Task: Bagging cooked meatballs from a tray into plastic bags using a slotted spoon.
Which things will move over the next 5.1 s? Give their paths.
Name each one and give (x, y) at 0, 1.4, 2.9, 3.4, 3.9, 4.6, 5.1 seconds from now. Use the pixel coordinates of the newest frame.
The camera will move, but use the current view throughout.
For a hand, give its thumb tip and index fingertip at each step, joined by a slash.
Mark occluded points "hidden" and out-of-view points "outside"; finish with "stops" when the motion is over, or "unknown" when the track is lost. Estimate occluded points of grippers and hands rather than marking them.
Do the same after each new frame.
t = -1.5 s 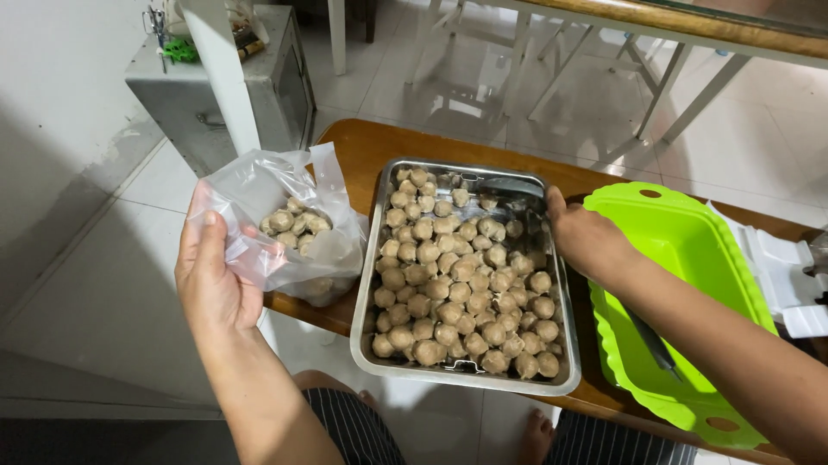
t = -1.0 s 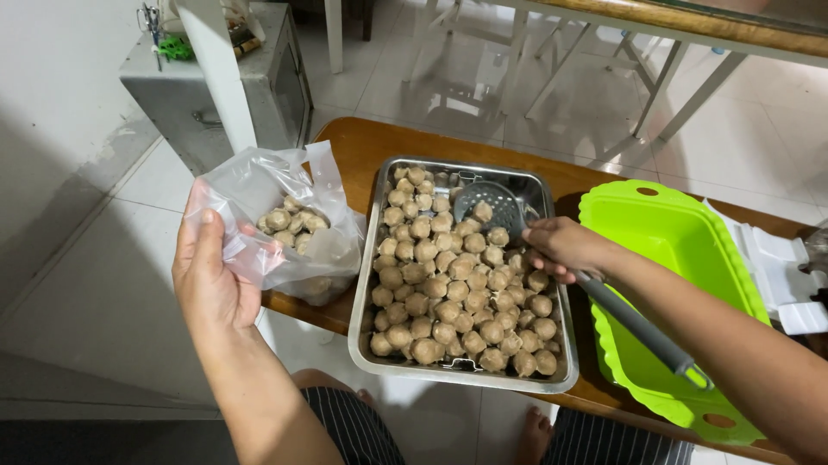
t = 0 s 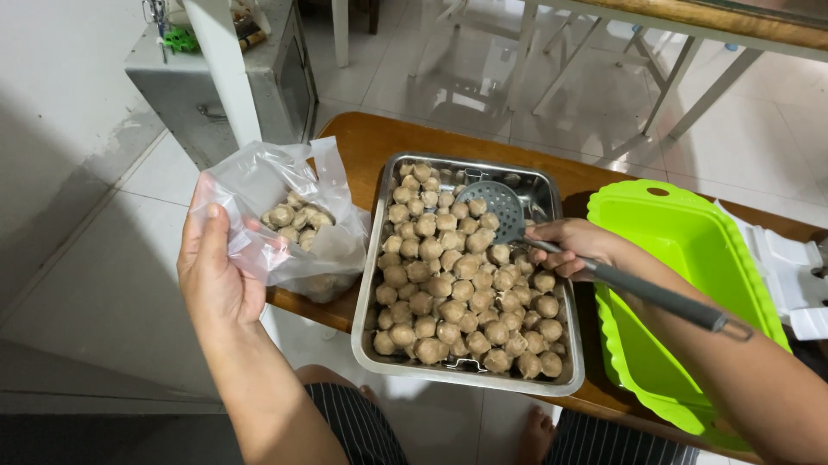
grey slotted spoon: (589, 265) (444, 233) (564, 261) (584, 266) (529, 233) (556, 235) (527, 250)
brown meatball: hidden hidden hidden (469, 220) (385, 157) hidden hidden
right hand: (531, 232)/(521, 238) (379, 169)/(377, 168) (514, 220)/(510, 218) (528, 229)/(514, 232) (455, 168)/(443, 176) (499, 191)/(499, 164) (494, 221)/(478, 192)

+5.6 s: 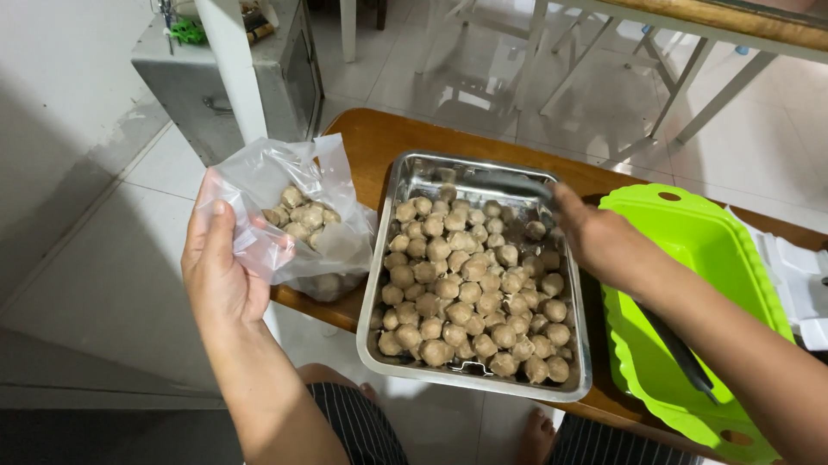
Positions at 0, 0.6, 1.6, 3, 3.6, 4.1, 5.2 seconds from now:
grey slotted spoon: (608, 267) (600, 277) (603, 260) (595, 265) (588, 260) (561, 233) (562, 284)
small bunch of meatballs: hidden (482, 209) (491, 194) hidden hidden hidden hidden
brown meatball: hidden hidden hidden (482, 212) (471, 206) (428, 138) hidden
right hand: (565, 231)/(557, 196) (547, 231)/(544, 229) (547, 220)/(532, 224) (551, 217)/(545, 214) (534, 226)/(519, 231) (498, 170)/(488, 181) (518, 254)/(519, 224)

